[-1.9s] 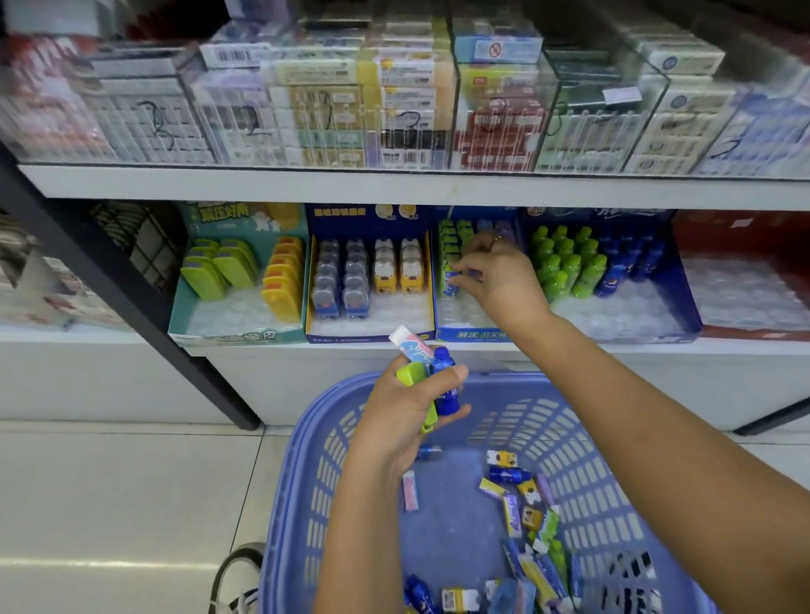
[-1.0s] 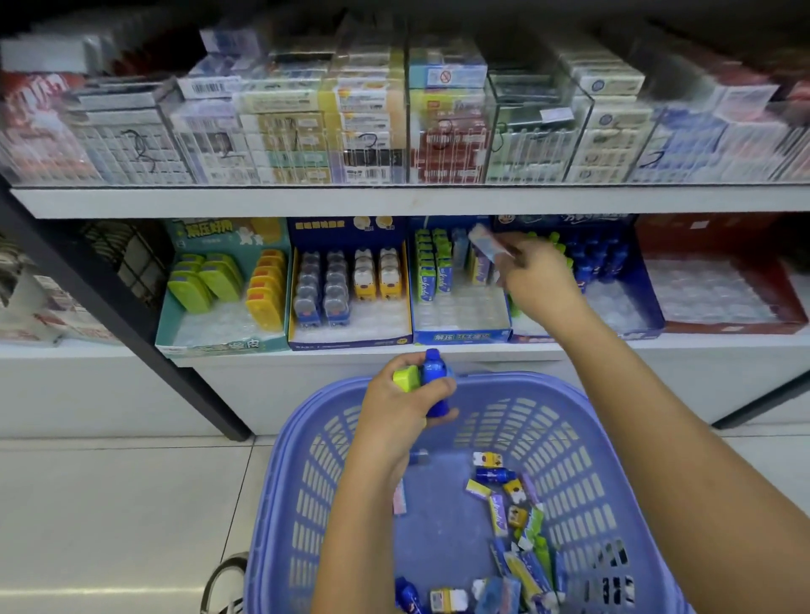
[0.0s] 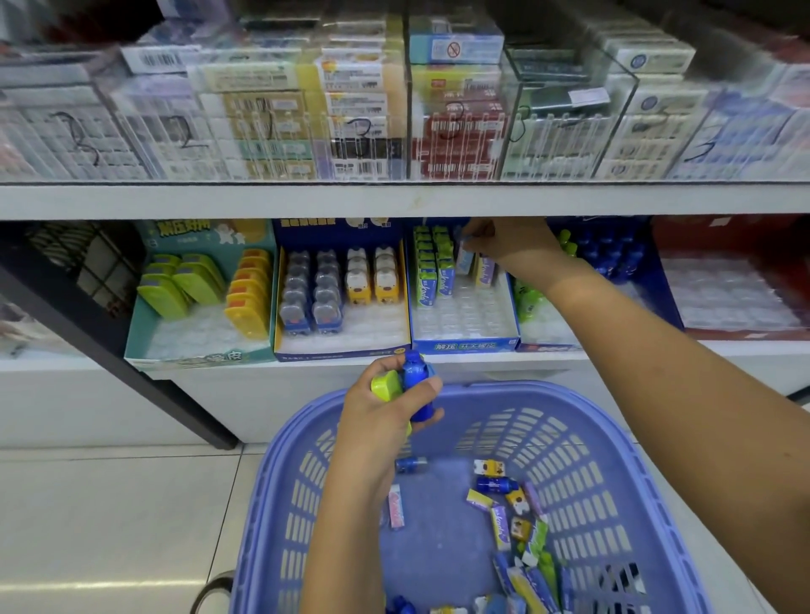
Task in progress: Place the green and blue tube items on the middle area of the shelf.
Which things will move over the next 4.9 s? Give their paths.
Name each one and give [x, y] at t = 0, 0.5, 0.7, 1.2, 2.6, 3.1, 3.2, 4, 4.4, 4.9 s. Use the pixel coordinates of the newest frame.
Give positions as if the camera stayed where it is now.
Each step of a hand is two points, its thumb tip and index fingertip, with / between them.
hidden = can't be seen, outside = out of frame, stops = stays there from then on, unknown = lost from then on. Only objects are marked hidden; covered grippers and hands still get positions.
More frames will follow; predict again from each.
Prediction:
light blue flat case: hidden [434, 366] [430, 355] [470, 368] [257, 349] [229, 267] [231, 269] [231, 271] [228, 273] [208, 276]
lime green flat case: [387, 389] [391, 388] [390, 400] [421, 427] [164, 396] [152, 427] [149, 428] [141, 426] [132, 429] [108, 434]
small blue soda-shaped bottle: [418, 385] [422, 385] [415, 376] [446, 402] [217, 378] [178, 397] [180, 399] [176, 397] [172, 380] [126, 389]
left hand: [437, 380]/[415, 359] [441, 383]/[422, 357] [435, 376]/[420, 353] [469, 402]/[461, 376] [235, 353]/[215, 343] [178, 386]/[174, 368] [179, 389]/[172, 371] [189, 388]/[172, 368] [172, 382]/[173, 364] [125, 378]/[127, 364]
right hand: [462, 240]/[460, 237] [464, 251]/[463, 251] [464, 275]/[463, 276] [466, 387]/[469, 354] [221, 367]/[247, 342] [229, 255]/[233, 242] [229, 254]/[236, 243] [230, 256]/[238, 250] [230, 261]/[241, 259] [138, 424]/[156, 426]

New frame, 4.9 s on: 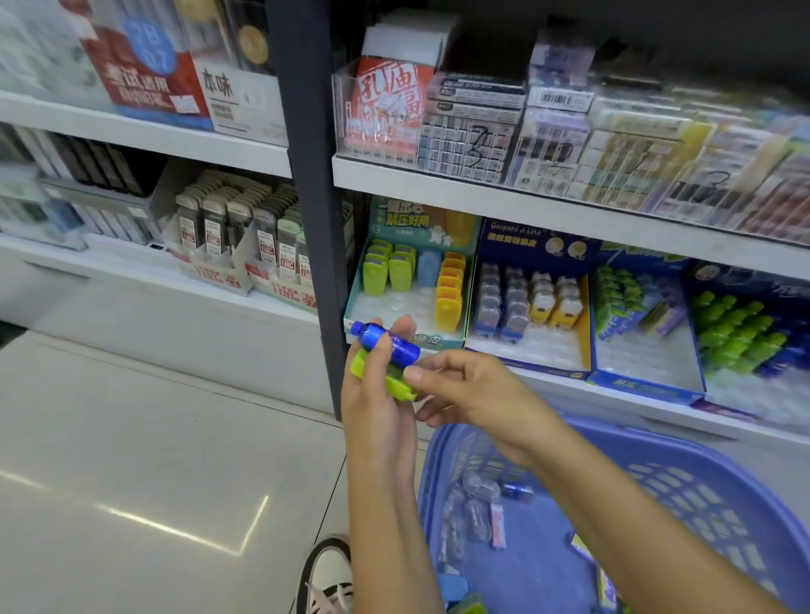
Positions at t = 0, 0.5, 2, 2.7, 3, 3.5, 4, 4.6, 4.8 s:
lime green flat case: [385, 377] [394, 363] [398, 277] stops
small blue soda-shaped bottle: [386, 344] [363, 340] [360, 366] [368, 366] [397, 347] [521, 362] outside [809, 358] [801, 362]
left hand: [390, 336]/[388, 324] [363, 328]/[369, 322] [367, 347]/[368, 333] [379, 353]/[379, 334] [420, 351]/[415, 331] [550, 363]/[529, 338] [712, 423]/[681, 370] [684, 429]/[679, 367] [683, 431]/[677, 368]
right hand: [404, 376]/[405, 382] [403, 361]/[403, 358] [396, 277]/[397, 259] [413, 272]/[411, 268] [435, 274]/[424, 274] [536, 355]/[537, 344] outside outside [807, 364]/[808, 338]

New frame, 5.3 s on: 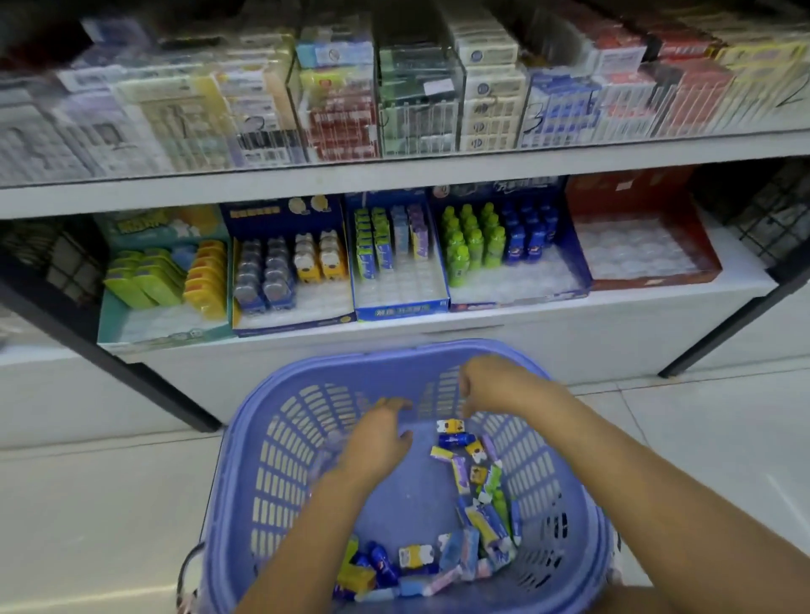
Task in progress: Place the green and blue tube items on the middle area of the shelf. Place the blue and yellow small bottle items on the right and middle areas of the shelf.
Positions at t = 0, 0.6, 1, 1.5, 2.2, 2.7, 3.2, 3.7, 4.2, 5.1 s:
small blue soda-shaped bottle: [456, 441] [426, 453] [439, 432] [471, 361] [559, 235] [556, 241] stops
yellow and purple stick eraser: [442, 453] [442, 453] [428, 438] [443, 387] [484, 345] [475, 334] [410, 321] [420, 245] [422, 251] [420, 253]
blue eraser with clear round cap: hidden [382, 428] [398, 414] [424, 390] [467, 337] [454, 331] [388, 322] [362, 325] [361, 321] [258, 295]
left hand: [406, 427]/[407, 398] [372, 439]/[381, 411] [399, 451]/[390, 434] [435, 376]/[455, 373] [476, 324]/[499, 329] [471, 330]/[490, 322] [407, 314]/[431, 312] [350, 301]/[387, 309] [350, 309]/[389, 305] [263, 349]/[251, 320]
right hand: [461, 411]/[468, 397] [431, 463]/[429, 437] [415, 445]/[437, 445] [460, 364]/[454, 359] [556, 235]/[562, 214] [544, 243]/[560, 216] [416, 317]/[402, 299] [422, 238]/[424, 228] [421, 247]/[421, 237] [249, 290]/[255, 274]

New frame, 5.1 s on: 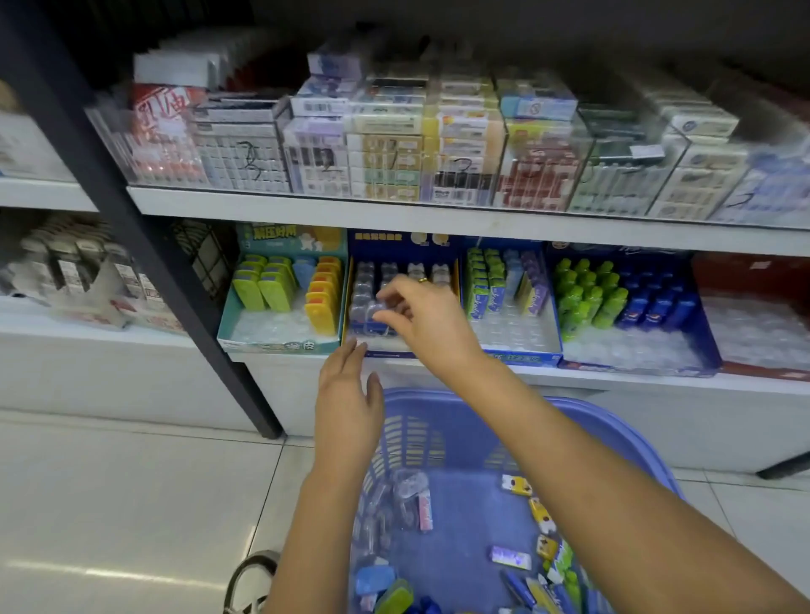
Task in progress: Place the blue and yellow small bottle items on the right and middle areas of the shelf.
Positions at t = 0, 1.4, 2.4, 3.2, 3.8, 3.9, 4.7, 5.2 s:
yellow flat case: hidden outside [407, 444] [456, 475] [553, 408] [559, 404] [542, 404] [545, 402]
lime green flat case: [395, 599] hidden [420, 457] [488, 497] [626, 425] [633, 420] [616, 420] [618, 415]
small blue soda-shaped bottle: hidden [424, 611] outside [513, 482] [694, 330] [673, 319] [646, 325] [646, 325]
small blue soda-shaped bottle: hidden hidden hidden [559, 510] [718, 377] [718, 376] [719, 363] [690, 323]
small blue soda-shaped bottle: hidden hidden hidden [485, 462] [595, 404] [601, 399] [581, 397] [585, 394]
left hand: [370, 371]/[361, 339] outside/[406, 584] [410, 433]/[411, 435] [499, 466]/[498, 470] [584, 386]/[588, 397] [590, 380]/[593, 389] [577, 381]/[573, 384] [580, 377]/[576, 382]
right hand: [375, 312]/[380, 296] outside/[420, 601] outside [491, 485]/[501, 486] [677, 320]/[687, 307] [657, 317]/[668, 302] [713, 291]/[717, 314] [691, 302]/[711, 296]

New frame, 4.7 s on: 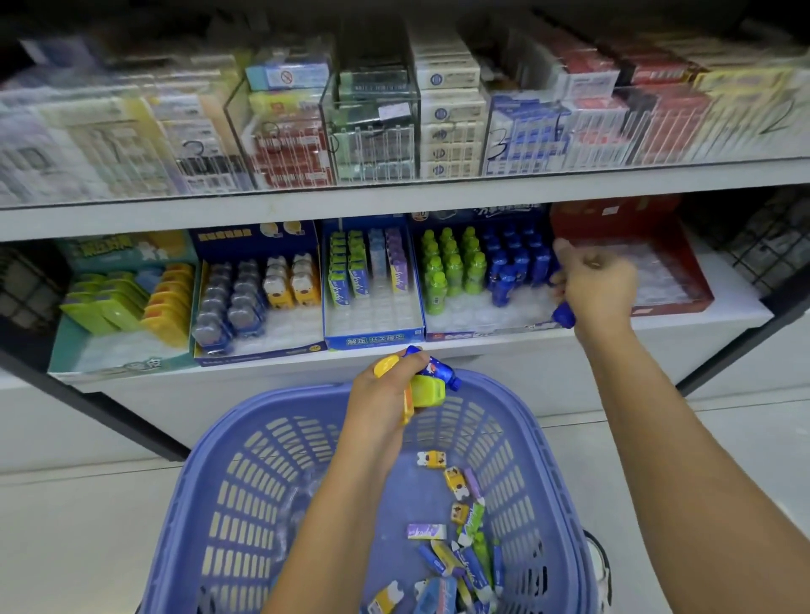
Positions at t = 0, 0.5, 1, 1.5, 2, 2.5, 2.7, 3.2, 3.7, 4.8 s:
yellow flat case: [397, 382] [400, 381] [403, 381] [401, 380] [401, 374] [394, 347] [400, 353] [419, 377] [399, 378] [91, 423]
lime green flat case: [428, 391] [430, 388] [433, 385] [430, 384] [432, 380] [440, 364] [441, 357] [438, 356] [419, 355] [75, 302]
small blue soda-shaped bottle: [566, 313] [541, 277] [536, 282] [536, 281] [525, 286] stops
small blue soda-shaped bottle: [434, 368] [439, 365] [439, 362] [435, 360] [438, 355] [427, 327] [484, 292] [554, 278] hidden hidden
left hand: [427, 353]/[429, 356] [429, 349]/[433, 354] [428, 349]/[431, 350] [425, 348]/[427, 348] [427, 346]/[430, 346] [427, 322]/[420, 317] [426, 319]/[430, 323] [413, 326]/[422, 341] [387, 324]/[399, 341] outside/[37, 395]
right hand: [554, 244]/[560, 265] [538, 257]/[558, 248] [518, 274]/[529, 263] [527, 281]/[539, 255] [519, 290]/[531, 271] [436, 338]/[429, 324] [478, 300]/[476, 287] [551, 280]/[554, 261] [509, 288]/[509, 269] [61, 306]/[56, 282]

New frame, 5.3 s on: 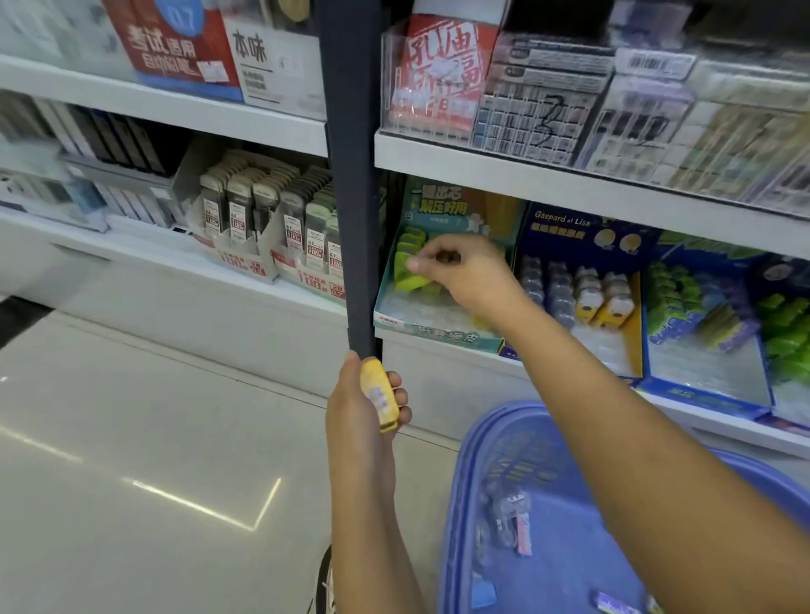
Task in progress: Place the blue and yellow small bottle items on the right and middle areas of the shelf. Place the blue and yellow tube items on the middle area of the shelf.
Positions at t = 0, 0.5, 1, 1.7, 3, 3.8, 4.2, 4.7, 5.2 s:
yellow flat case: [378, 394] [375, 388] [380, 381] [501, 312] [477, 314] stops
light blue flat case: [482, 592] [482, 592] [482, 592] [482, 592] [482, 592] hidden hidden [589, 585] [680, 559]
pale blue and pink stick eraser: hidden hidden hidden hidden outside outside outside [615, 588] [727, 540]
purple and yellow stick eraser: [616, 604] [616, 604] [616, 604] [616, 604] [616, 604] hidden hidden [665, 591] outside
bunch of yellow and blue erasers: hidden hidden hidden hidden hidden hidden outside [639, 566] [696, 525]
left hand: [358, 348]/[384, 364] [358, 351]/[384, 351] [364, 359]/[388, 337] [477, 336]/[467, 310] [547, 501]/[534, 484] outside outside [583, 564]/[593, 580] [656, 486]/[691, 501]
right hand: [410, 266]/[413, 262] [399, 277]/[390, 252] [402, 269]/[395, 253] [501, 313]/[503, 291] [596, 548]/[575, 501] outside outside [629, 550]/[624, 561] [680, 497]/[687, 527]

